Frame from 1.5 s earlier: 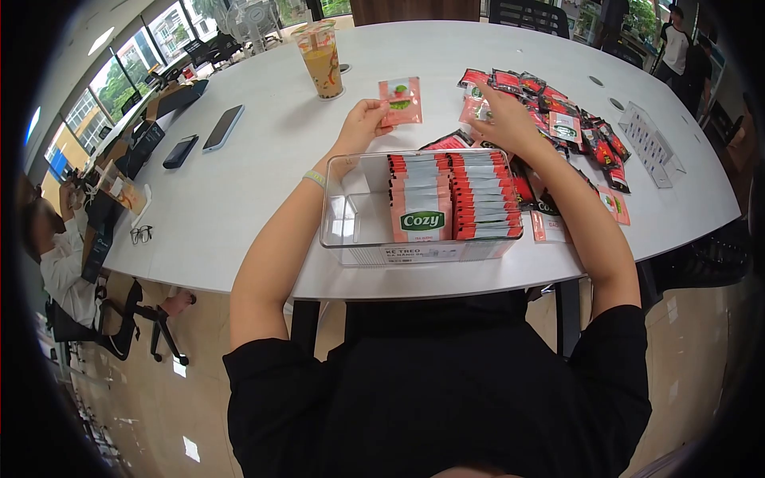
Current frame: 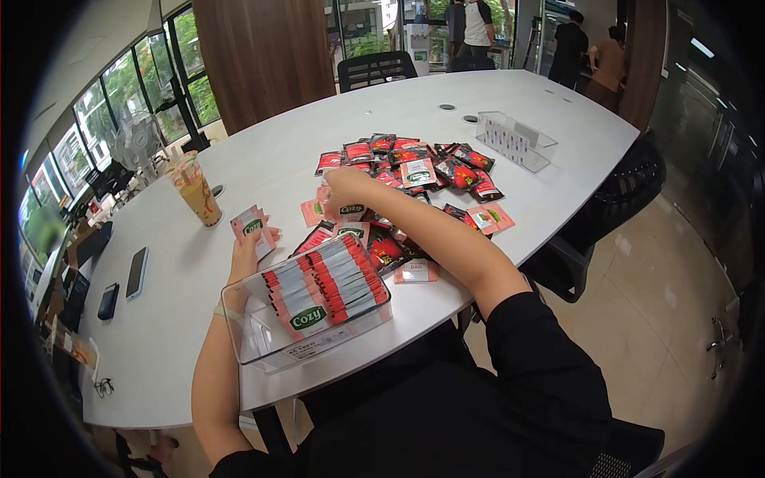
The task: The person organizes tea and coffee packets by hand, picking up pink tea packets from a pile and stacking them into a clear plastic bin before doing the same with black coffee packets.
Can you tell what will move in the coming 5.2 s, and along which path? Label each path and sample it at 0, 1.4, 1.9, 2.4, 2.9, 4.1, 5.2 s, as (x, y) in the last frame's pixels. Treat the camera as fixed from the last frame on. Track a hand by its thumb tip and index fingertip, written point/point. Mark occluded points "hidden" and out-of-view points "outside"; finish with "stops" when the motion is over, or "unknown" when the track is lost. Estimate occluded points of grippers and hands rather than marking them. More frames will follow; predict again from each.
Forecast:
pink Cozy tea packet: hidden (300, 214) (281, 218) (282, 216) (244, 223) hidden hidden
right hand: (324, 214)/(327, 189) (307, 229)/(310, 210) (283, 230)/(279, 205) (287, 226)/(290, 206) (307, 203)/(317, 184) (312, 200)/(331, 187) (293, 228)/(291, 210)

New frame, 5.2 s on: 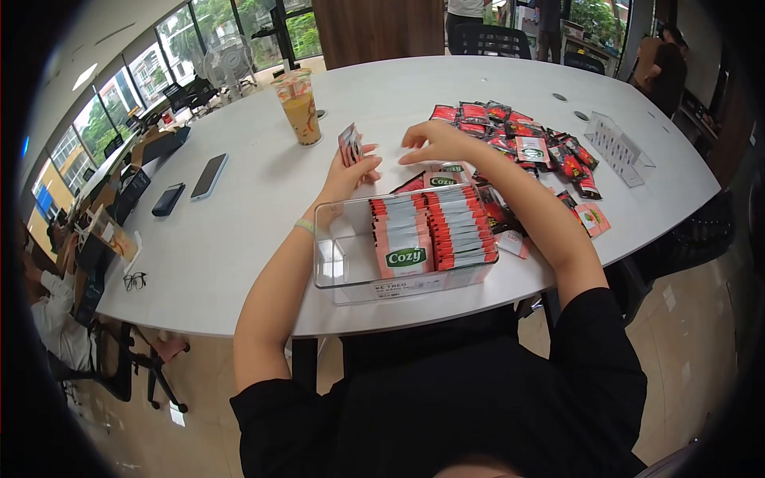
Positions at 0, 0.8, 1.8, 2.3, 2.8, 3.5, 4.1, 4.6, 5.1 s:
bunch of pink Cozy tea packets: (350, 145) (361, 151) (364, 156) (362, 156) (366, 158) (367, 161) (365, 153) stops
pink Cozy tea packet: hidden (426, 163) (394, 107) (418, 256) (410, 258) (411, 259) hidden hidden hidden
pink Cozy tea packet: hidden hidden hidden hidden hidden (409, 128) (397, 260) (414, 253) (414, 251)
left hand: (376, 159)/(366, 142) (382, 167)/(370, 146) (377, 161)/(389, 150) stops
right hand: (405, 165)/(403, 148) (441, 165)/(435, 151) (411, 104)/(410, 104) (443, 248)/(443, 231) (428, 244)/(432, 211) (413, 139)/(413, 120) (422, 270)/(379, 247) (426, 267)/(387, 260) (428, 265)/(387, 256)

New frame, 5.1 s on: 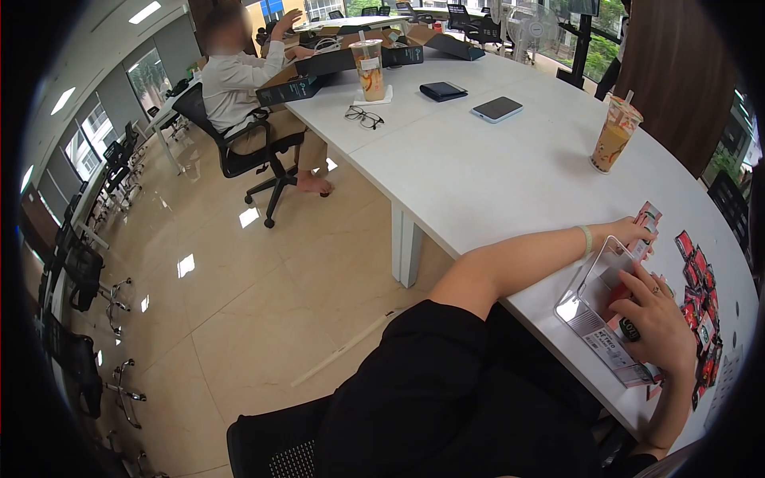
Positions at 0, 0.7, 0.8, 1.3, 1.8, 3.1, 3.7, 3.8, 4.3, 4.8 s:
pink Cozy tea packet: hidden hidden hidden hidden hidden hidden (685, 267) (668, 304) (631, 329) (628, 330)
left hand: (656, 236)/(653, 239) (657, 232)/(654, 240) (657, 231)/(653, 241) (657, 247)/(660, 243) (654, 253)/(650, 252) (656, 251)/(658, 247) (653, 245)/(649, 251) (658, 255)/(652, 258) (660, 243)/(653, 255) (659, 243)/(652, 251)
right hand: (628, 343)/(621, 314) (627, 341)/(621, 311) (628, 342)/(620, 310) (658, 259)/(676, 213) (661, 254)/(664, 239) (663, 282)/(666, 262) (697, 284)/(704, 268) (681, 312)/(690, 294) (643, 334)/(646, 321) (643, 332)/(639, 322)

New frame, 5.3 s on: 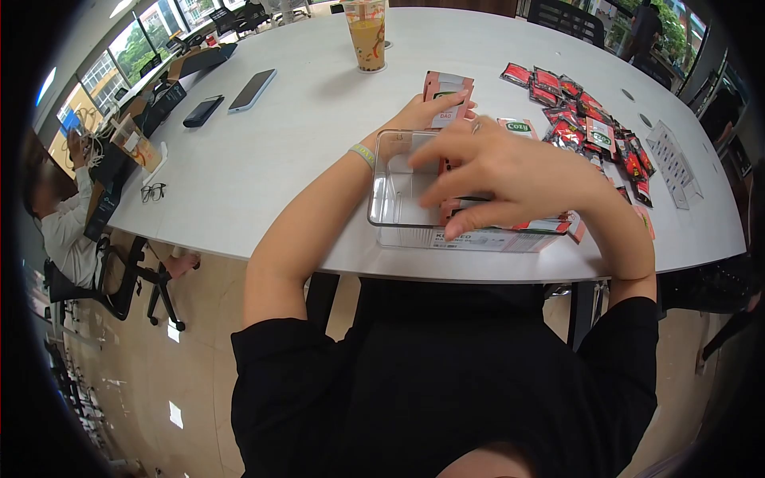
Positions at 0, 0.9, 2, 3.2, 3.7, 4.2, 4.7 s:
bunch of pink Cozy tea packets: (447, 97) (447, 98) (449, 98) (440, 94) (448, 93) (448, 80) (454, 78)
pink Cozy tea packet: hidden hidden hidden (463, 93) (463, 74) (402, 154) (402, 155)
right hand: (452, 221)/(442, 191) (486, 186)/(472, 167) (493, 208)/(475, 201) (491, 79)/(482, 65) (486, 70)/(471, 56) (440, 148)/(433, 126) (429, 148)/(428, 116)

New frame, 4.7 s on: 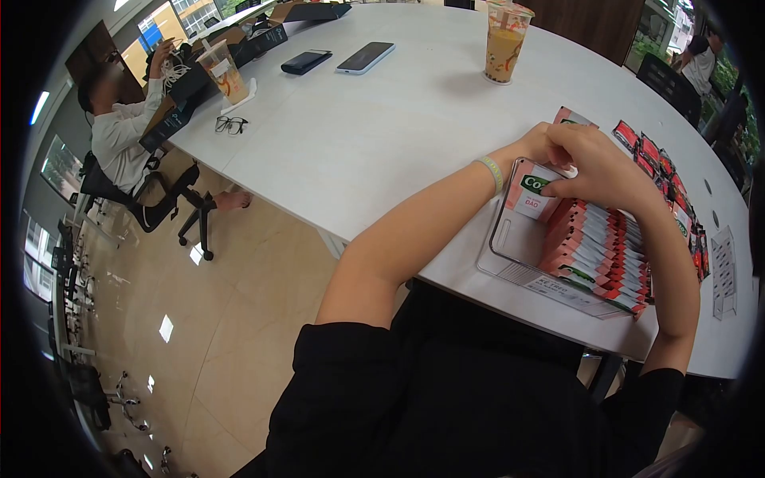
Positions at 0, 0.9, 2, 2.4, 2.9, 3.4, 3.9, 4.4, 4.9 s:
bunch of pink Cozy tea packets: (574, 119) (562, 162) (537, 191) stops
right hand: (554, 191)/(563, 160) (588, 169)/(589, 168) (603, 124)/(607, 121) (630, 149)/(640, 133) (631, 157)/(639, 148) (645, 165)/(640, 150) (649, 165)/(639, 148) (645, 162)/(638, 150) (643, 162)/(637, 150)

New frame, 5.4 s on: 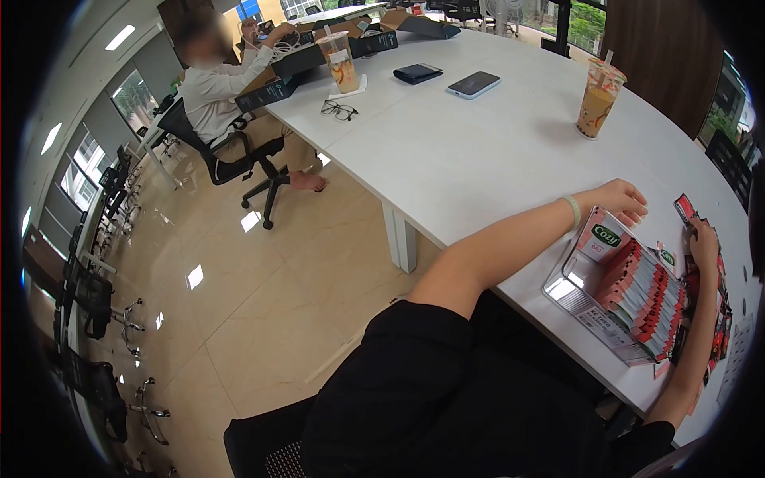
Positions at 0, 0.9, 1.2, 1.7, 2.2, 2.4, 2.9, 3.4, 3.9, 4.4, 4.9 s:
left hand: (642, 212)/(642, 206) (643, 212)/(642, 207) (640, 212)/(640, 206) (639, 202)/(637, 195) (629, 196)/(628, 195) (628, 194)/(627, 195) (630, 189)/(626, 201) (633, 182)/(623, 209) (634, 195)/(622, 208) (634, 207)/(622, 212) (634, 206)/(623, 209)
right hand: (698, 236)/(694, 221) (697, 236)/(694, 221) (702, 231)/(701, 215) (706, 225)/(705, 217) (705, 240)/(703, 230) (704, 244)/(702, 234) (700, 245)/(699, 238) (697, 242)/(699, 237) (695, 243)/(700, 240) (711, 234)/(710, 228) (661, 268)/(665, 248)

